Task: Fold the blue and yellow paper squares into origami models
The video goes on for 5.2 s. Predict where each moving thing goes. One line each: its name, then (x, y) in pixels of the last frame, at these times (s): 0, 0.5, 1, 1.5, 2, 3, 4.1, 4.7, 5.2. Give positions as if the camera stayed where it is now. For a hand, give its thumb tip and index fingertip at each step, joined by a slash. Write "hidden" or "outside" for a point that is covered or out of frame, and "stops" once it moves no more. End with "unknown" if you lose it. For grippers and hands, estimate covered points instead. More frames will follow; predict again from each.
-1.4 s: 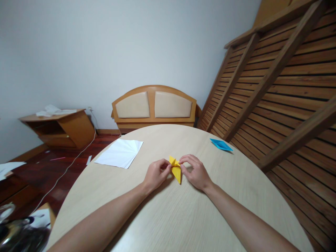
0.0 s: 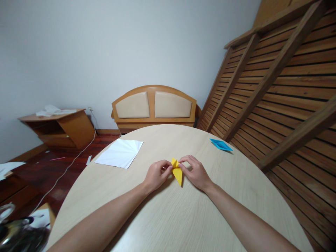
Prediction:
yellow origami model: (177, 172) (178, 173) (178, 174) (179, 175) (179, 174) (175, 171) (209, 146) (225, 151) (224, 153)
right hand: (180, 163)/(179, 164) (179, 165)/(178, 166) (178, 167)/(175, 167) (177, 169)/(174, 168) (178, 168)/(177, 168) (182, 164)/(179, 159) (215, 142)/(215, 143) (232, 149)/(232, 150) (229, 151)/(232, 150)

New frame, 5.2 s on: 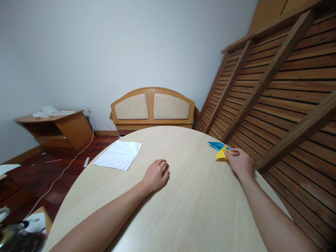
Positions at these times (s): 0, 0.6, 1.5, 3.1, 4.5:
left hand: (169, 171)/(169, 168) (168, 171)/(169, 168) (168, 171)/(169, 168) (168, 171)/(169, 168) (152, 157)/(148, 154)
right hand: (226, 152)/(229, 152) (226, 152)/(228, 153) (224, 152)/(227, 152) (229, 148)/(234, 149) (180, 176)/(176, 165)

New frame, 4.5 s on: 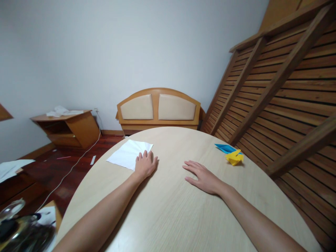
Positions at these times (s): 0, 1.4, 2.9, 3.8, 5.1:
white paper sheet: (130, 154) (173, 183) (173, 177) (172, 175) (171, 174)
left hand: (157, 157)/(153, 154) (173, 172)/(174, 168) (180, 184)/(183, 171) (180, 189)/(181, 169) unknown
right hand: (185, 178)/(182, 167) (178, 186)/(174, 166) (188, 181)/(184, 167) (191, 206)/(183, 179) (191, 191)/(191, 194)

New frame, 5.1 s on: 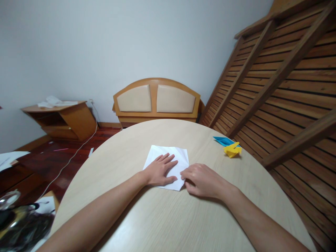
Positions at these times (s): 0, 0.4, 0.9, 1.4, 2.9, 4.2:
white paper sheet: (167, 166) (169, 164) (170, 161) (170, 160) (180, 164) (178, 162)
right hand: (188, 183)/(187, 185) (186, 177)/(184, 179) (184, 169)/(180, 168) (184, 169)/(179, 159) unknown

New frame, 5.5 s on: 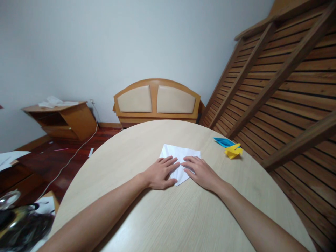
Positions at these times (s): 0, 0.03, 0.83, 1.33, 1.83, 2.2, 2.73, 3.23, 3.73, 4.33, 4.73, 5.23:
white paper sheet: (179, 162) (179, 162) (178, 161) (171, 156) (172, 156) (169, 155) (169, 157) (169, 160) (170, 159) (170, 159) (169, 156) (173, 153)
left hand: (177, 183)/(181, 163) (177, 182)/(181, 164) (178, 179)/(180, 163) (178, 174)/(177, 160) (179, 173)/(178, 166) (175, 168)/(170, 170) (177, 173)/(172, 173) (176, 178)/(174, 178) (173, 172)/(173, 174) (173, 167)/(179, 163) (173, 170)/(176, 169) (178, 175)/(180, 163)
right hand: (185, 168)/(180, 166) (184, 169)/(180, 165) (185, 172)/(184, 158) (181, 176)/(178, 162) (183, 177)/(179, 162) (184, 172)/(178, 168) (186, 173)/(185, 173) (189, 174)/(188, 175) (190, 170)/(190, 173) (189, 169)/(186, 168) (189, 168)/(182, 166) (179, 183)/(177, 163)

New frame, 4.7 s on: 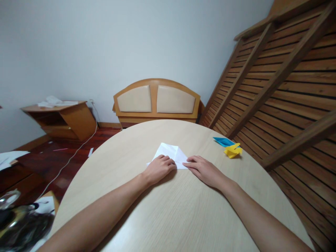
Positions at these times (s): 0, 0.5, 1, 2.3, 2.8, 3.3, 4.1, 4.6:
white paper sheet: (169, 156) (173, 153) (174, 153) (176, 157) (175, 158) (175, 160) (179, 165) (180, 166)
left hand: (173, 170)/(176, 169) (178, 175)/(180, 163) (167, 163)/(163, 153) (171, 165)/(168, 155) (170, 165)/(171, 154) (175, 175)/(174, 158) (175, 183)/(181, 167) (178, 183)/(185, 181)
right hand: (189, 168)/(182, 166) (178, 183)/(177, 163) (179, 185)/(176, 165) unknown

